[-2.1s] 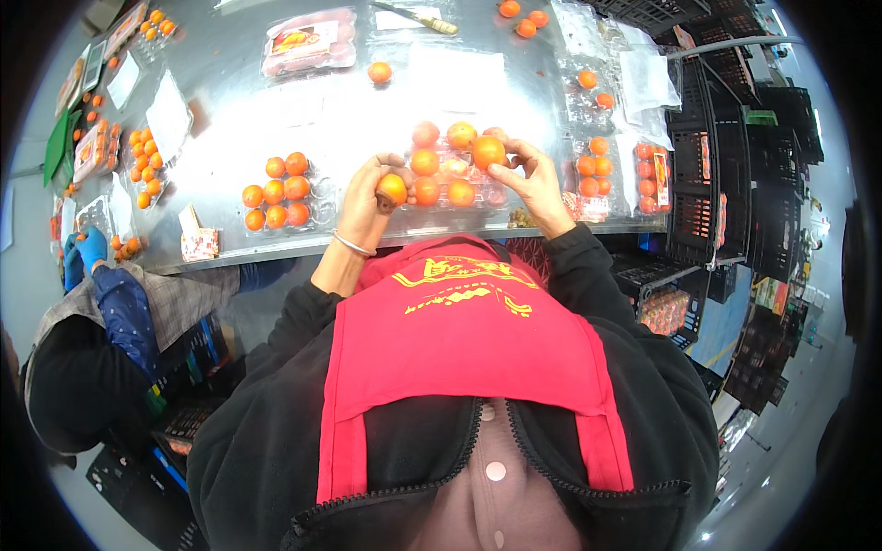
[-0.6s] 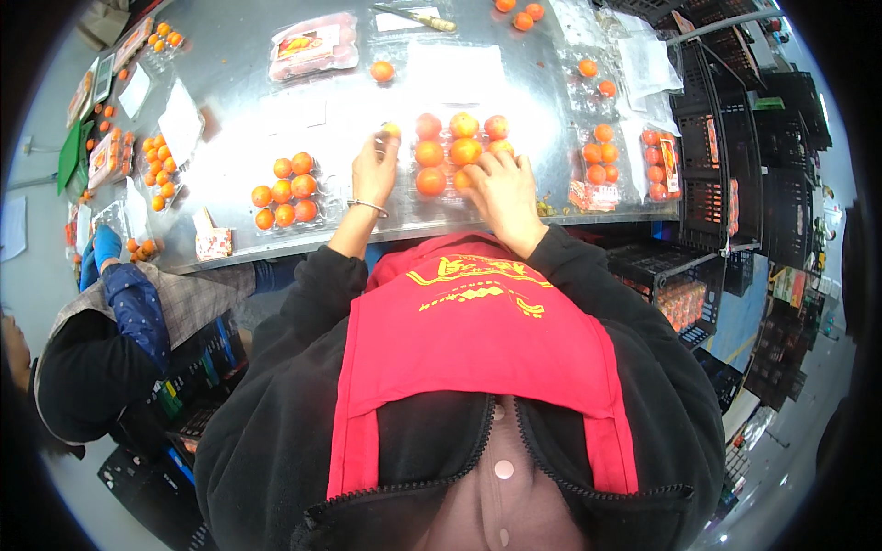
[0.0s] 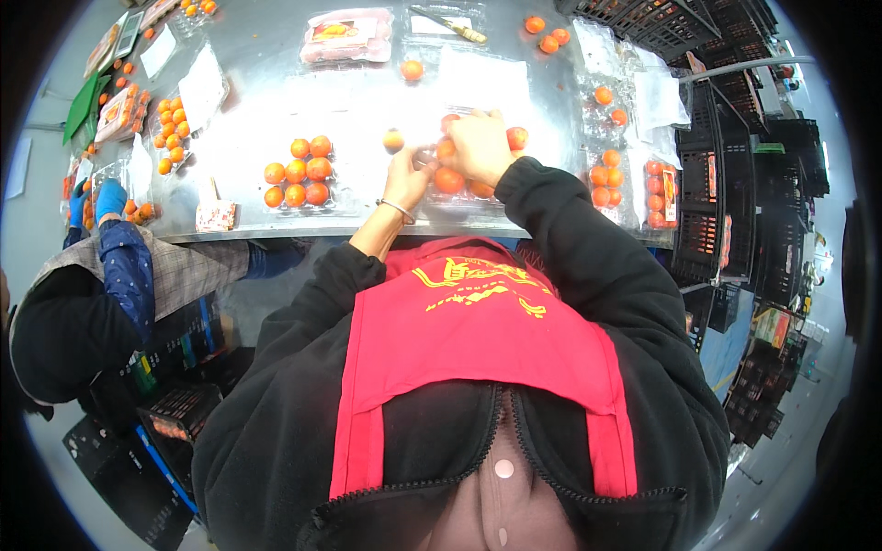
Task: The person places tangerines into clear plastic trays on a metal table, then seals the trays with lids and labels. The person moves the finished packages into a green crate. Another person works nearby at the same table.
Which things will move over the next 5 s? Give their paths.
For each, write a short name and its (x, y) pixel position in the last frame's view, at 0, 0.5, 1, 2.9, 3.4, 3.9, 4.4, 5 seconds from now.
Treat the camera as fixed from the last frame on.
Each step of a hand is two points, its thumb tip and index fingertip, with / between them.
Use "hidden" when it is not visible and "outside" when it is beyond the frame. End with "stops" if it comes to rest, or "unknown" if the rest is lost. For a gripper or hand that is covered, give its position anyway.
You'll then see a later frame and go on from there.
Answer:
orange tangerine: (448, 150) (479, 140) (487, 157) (542, 174) (609, 196) (620, 202) (643, 205) (630, 196)
left hand: (433, 167)/(432, 148) (439, 143)/(461, 150) (475, 160)/(473, 145) (518, 162)/(524, 158) (535, 169)/(536, 165) (527, 169)/(529, 166) (497, 165)/(501, 162) (393, 166)/(394, 156)
right hand: (445, 154)/(451, 139) (483, 153)/(485, 136) (492, 165)/(483, 141) (534, 190)/(543, 155) (595, 203)/(608, 189) (631, 207)/(604, 194) (639, 204)/(643, 202) (614, 182)/(627, 175)

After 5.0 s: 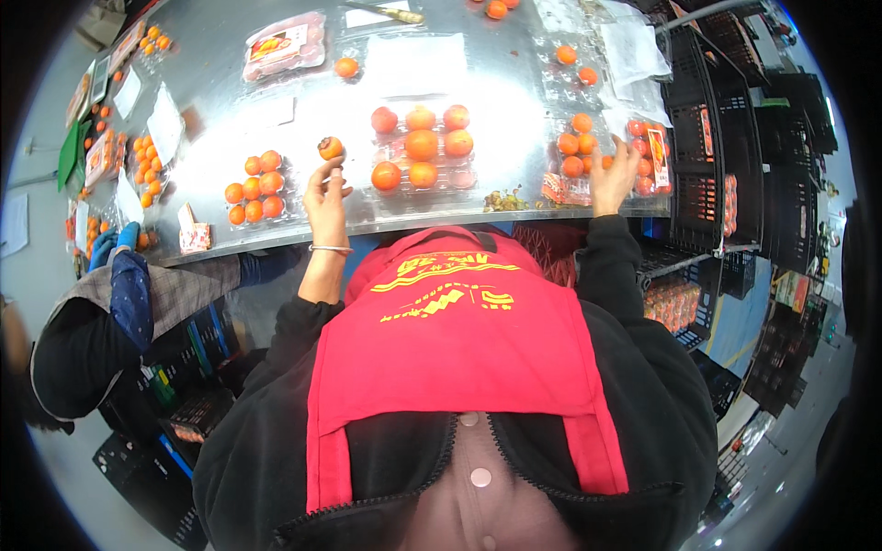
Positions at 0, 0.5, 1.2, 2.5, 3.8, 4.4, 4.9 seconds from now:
red-orange tangerine: (384, 120) (386, 120) (381, 135) (405, 146) (596, 185) (592, 183) (588, 184)
left hand: (337, 168)/(340, 157) (374, 173)/(373, 154) (375, 136)/(399, 135) (409, 165)/(402, 133) (372, 159)/(359, 135) (358, 157)/(348, 138) (382, 170)/(369, 147)
right hand: (590, 148)/(605, 139) (395, 128)/(388, 110) (407, 152)/(393, 110) (418, 174)/(423, 127) (584, 191)/(602, 182) (588, 175)/(608, 163) (420, 120)/(434, 106)

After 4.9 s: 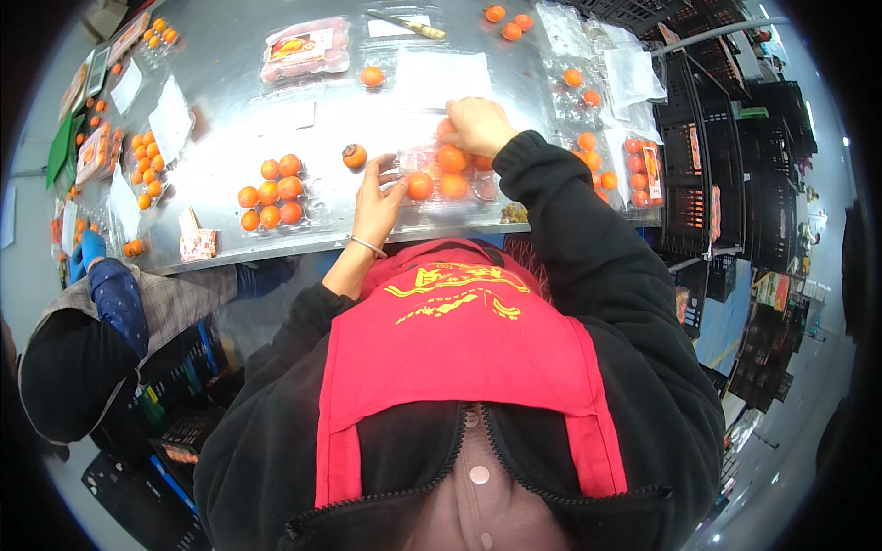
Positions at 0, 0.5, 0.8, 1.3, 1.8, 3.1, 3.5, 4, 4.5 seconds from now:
orange tangerine: (449, 131) (457, 124) (452, 149) (464, 152) (468, 156) (463, 160) (459, 161) (477, 117) (453, 128)
left hand: (406, 181)/(392, 157) (402, 150)/(407, 141) (428, 130)/(457, 157) (444, 161)/(444, 139) (454, 173)/(450, 143) (448, 166)/(442, 155) (442, 153)/(438, 152) (393, 133)/(394, 127) (384, 147)/(383, 143)
right hand: (444, 133)/(456, 121) (466, 126)/(462, 119) (462, 169)/(462, 133) (463, 176)/(462, 132) (468, 167)/(459, 135) (479, 164)/(458, 141) (461, 179)/(457, 138) (470, 130)/(476, 106) (473, 122)/(463, 106)

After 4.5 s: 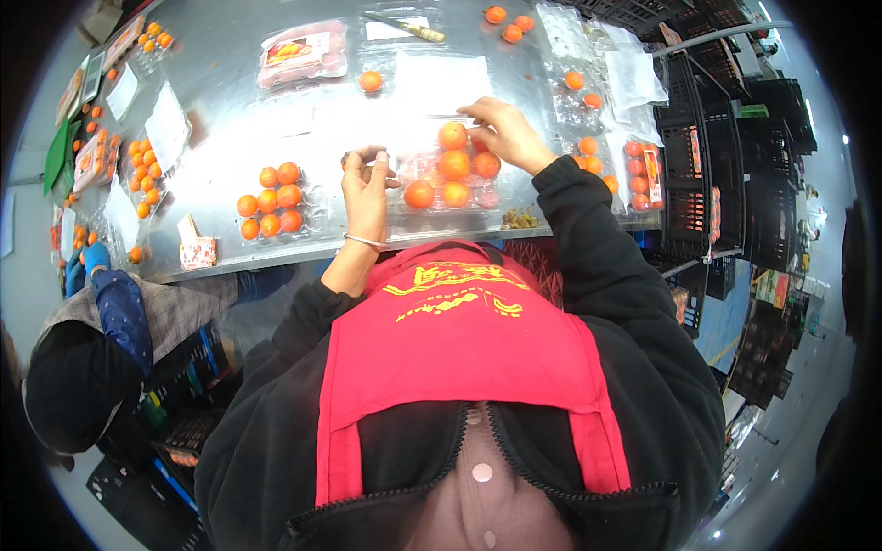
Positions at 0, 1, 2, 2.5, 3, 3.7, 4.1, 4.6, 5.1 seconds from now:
red-orange tangerine: (481, 138) (491, 147) (485, 178) (491, 181) (521, 182) (586, 208) stops
orange tangerine: (485, 164) (485, 164) (485, 164) (485, 164) (485, 164) (485, 164) (495, 162) (489, 192) (495, 190)
left hand: (384, 154)/(383, 150) (444, 158)/(455, 156) (465, 176)/(470, 160) (471, 188)/(469, 171) (460, 186)/(453, 161) (402, 162)/(397, 151) (416, 170)/(421, 164) (473, 186)/(483, 181) (477, 203)/(471, 183)
right hand: (474, 128)/(463, 112) (503, 151)/(488, 136) (493, 185)/(484, 155) (495, 190)/(483, 158) (529, 195)/(529, 170) (537, 184)/(550, 167) (488, 178)/(496, 153) (488, 207)/(496, 171) (491, 204)/(494, 174)

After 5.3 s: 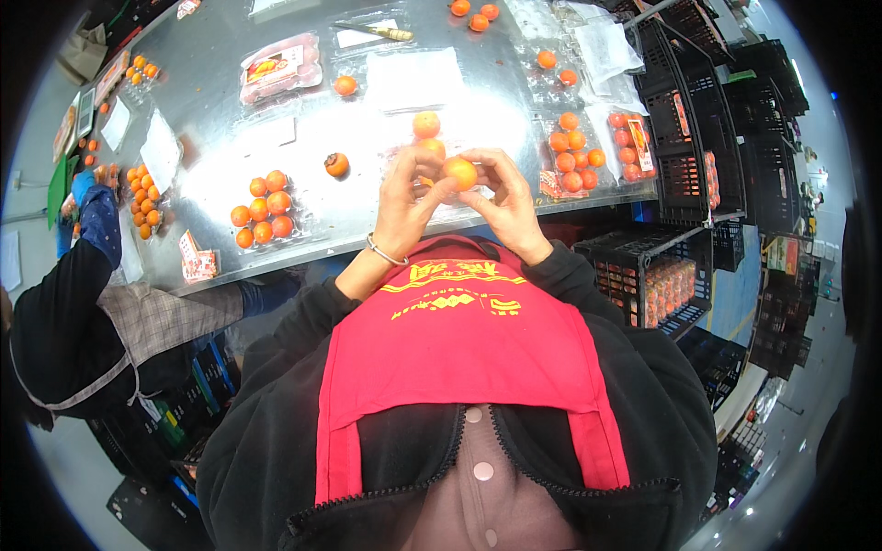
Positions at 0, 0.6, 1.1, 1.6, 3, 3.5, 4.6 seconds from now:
orange tangerine: (430, 149) (430, 149) (430, 149) (442, 142) (456, 164) (477, 138) (451, 137)
orange tangerine: (459, 174) (475, 128) (454, 126) stops
left hand: (449, 181)/(441, 166) (393, 159)/(389, 153) (386, 177)/(372, 159) (389, 162)/(385, 147) (440, 184)/(444, 161) (410, 160)/(399, 133) (391, 155)/(393, 146)
right hand: (462, 189)/(465, 156) (472, 142)/(479, 120) (446, 146)/(449, 124) (438, 160)/(451, 138) (473, 157)/(450, 146) (478, 155)/(477, 120) (453, 142)/(449, 123)

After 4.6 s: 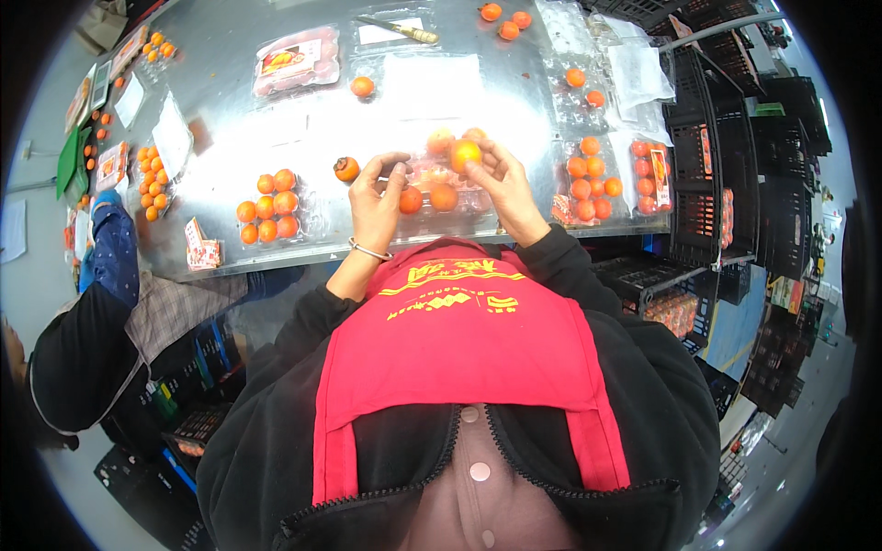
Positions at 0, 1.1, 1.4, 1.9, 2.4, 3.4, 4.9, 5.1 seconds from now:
orange tangerine: (466, 156) (442, 165) stops
orange tangerine: (442, 197) (442, 197) (442, 194) (443, 193) (444, 194) (459, 199) (480, 191) (481, 191)
left hand: (401, 168)/(405, 159) (409, 194)/(407, 176) (410, 197)/(409, 177) (416, 195)/(417, 180) (414, 195)/(417, 179) (439, 193)/(445, 190) (407, 212)/(408, 178) (409, 210)/(405, 176)
right hand: (467, 163)/(465, 141) (448, 176)/(447, 157) (446, 205)/(449, 191) (452, 193)/(448, 181) (450, 198)/(448, 178) (460, 203)/(462, 182) (484, 204)/(485, 178) (485, 201)/(491, 174)

